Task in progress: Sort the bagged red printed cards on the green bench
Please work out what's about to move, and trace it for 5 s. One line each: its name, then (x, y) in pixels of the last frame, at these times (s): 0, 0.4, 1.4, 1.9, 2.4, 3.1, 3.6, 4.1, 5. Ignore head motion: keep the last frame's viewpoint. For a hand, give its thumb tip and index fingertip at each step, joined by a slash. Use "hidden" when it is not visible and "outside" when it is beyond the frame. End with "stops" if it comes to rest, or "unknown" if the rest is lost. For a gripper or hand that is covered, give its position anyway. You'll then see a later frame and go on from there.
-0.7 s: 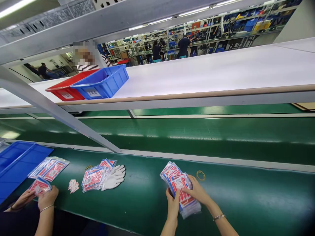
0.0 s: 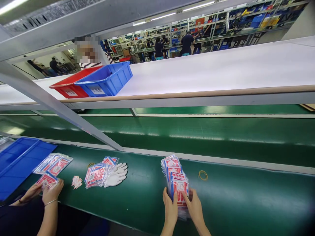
stack of bagged red printed cards: (178, 189) (188, 199) (198, 202) (188, 202) (177, 201) stops
bagged red printed card: hidden hidden hidden hidden (198, 222) (206, 207) (216, 215) (214, 215) (219, 224)
left hand: (173, 192)/(165, 188) (179, 201)/(169, 193) (175, 201)/(174, 203) unknown
right hand: (184, 191)/(187, 191) (201, 195)/(202, 199) (207, 200)/(206, 191) unknown

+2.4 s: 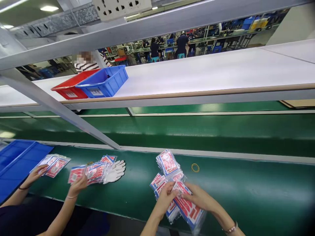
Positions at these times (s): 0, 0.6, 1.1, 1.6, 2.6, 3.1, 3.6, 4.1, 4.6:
bagged red printed card: (188, 206) (197, 194) (205, 200) (203, 200) (206, 206) (213, 212) (214, 210) (209, 203) (210, 200)
left hand: (174, 190)/(172, 185) (199, 212)/(203, 208) (211, 211)/(207, 212) (207, 204)/(204, 210) (208, 205)/(206, 211) (201, 197)/(202, 196) (199, 188)/(203, 198) (217, 191)/(208, 201) (206, 193)/(205, 193)
right hand: (183, 193)/(183, 192) (201, 194)/(202, 199) (211, 204)/(209, 209) (212, 204)/(213, 212) (215, 207)/(218, 214) (235, 207)/(238, 215) (228, 218)/(219, 211) (215, 204)/(205, 194) (217, 200)/(210, 194)

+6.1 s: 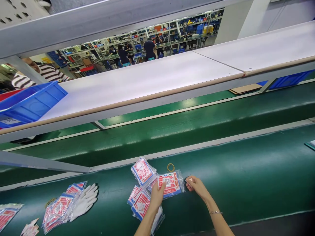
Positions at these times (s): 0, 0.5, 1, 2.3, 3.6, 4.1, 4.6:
bagged red printed card: (170, 184) (170, 184) (172, 180) (176, 199) (207, 182) stops
small white triangular piece: (190, 180) (188, 178) (185, 176) stops
left hand: (166, 180)/(166, 182) (164, 184)/(165, 183) (168, 191)/(167, 176) (163, 194)/(164, 196) (140, 215)/(140, 202) (155, 225)/(159, 215) (156, 220)/(153, 219)
right hand: (185, 179)/(186, 183) (182, 180)/(182, 179) (179, 190)/(179, 194) (196, 194)/(199, 198) (161, 203)/(163, 205) (167, 203)/(171, 207) (154, 213)/(160, 217)

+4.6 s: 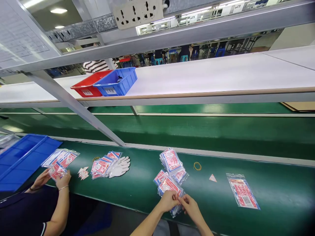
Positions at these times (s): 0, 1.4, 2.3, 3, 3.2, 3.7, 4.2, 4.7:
bagged red printed card: (172, 190) (179, 195) (189, 194) (188, 192) (189, 191) (193, 193) (196, 191) (198, 191)
left hand: (179, 204)/(176, 202) (175, 186)/(174, 190) (178, 184)/(179, 180) (179, 194)/(183, 186) (180, 193)/(185, 187) (183, 195)/(186, 192) (185, 195)/(187, 192) (187, 194)/(190, 189)
right hand: (179, 197)/(182, 203) (185, 189)/(190, 195) (192, 196)/(188, 193) (190, 192)/(185, 189) (190, 192)/(185, 188) (191, 192)/(186, 189) (192, 193)/(187, 189) (194, 194)/(189, 191)

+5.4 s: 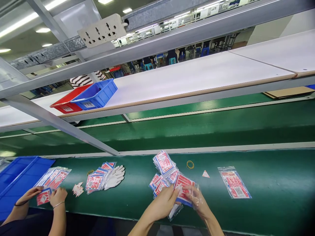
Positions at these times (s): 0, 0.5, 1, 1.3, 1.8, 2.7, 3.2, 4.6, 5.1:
bagged red printed card: (186, 189) (188, 188) (192, 191) (194, 191) (189, 187) (173, 179) (176, 183) (174, 194) (184, 197)
left hand: (180, 189)/(182, 194) (178, 188)/(179, 192) (182, 190)/(184, 196) (184, 191)/(187, 197) (179, 186)/(181, 192) (168, 186)/(169, 183) (172, 185)/(174, 177) (170, 184)/(172, 186) (176, 188)/(178, 190)
right hand: (186, 194)/(182, 190) (186, 191)/(183, 184) (189, 194)/(184, 186) (190, 194)/(188, 190) (188, 189)/(185, 188) (185, 176)/(187, 177) (185, 184)/(187, 187) (202, 189)/(203, 190) (203, 191)/(206, 197)

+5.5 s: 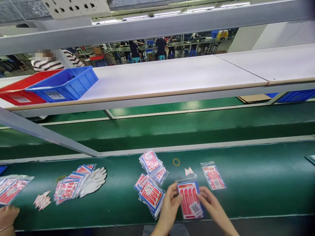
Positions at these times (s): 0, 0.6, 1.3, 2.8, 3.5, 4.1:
bagged red printed card: (190, 199) (210, 179) stops
bagged red printed card: (152, 195) (153, 196) (153, 194) (156, 193) (162, 197) (160, 202)
left hand: (179, 195)/(178, 187) (142, 203)/(141, 200) (157, 203)/(159, 202) (147, 185)/(149, 186) (150, 186)/(155, 189) (150, 186)/(146, 196)
right hand: (199, 195)/(197, 193) (162, 195)/(166, 192) (167, 190)/(169, 193) (164, 185)/(170, 190) (170, 195)/(168, 195) (165, 200)/(161, 199)

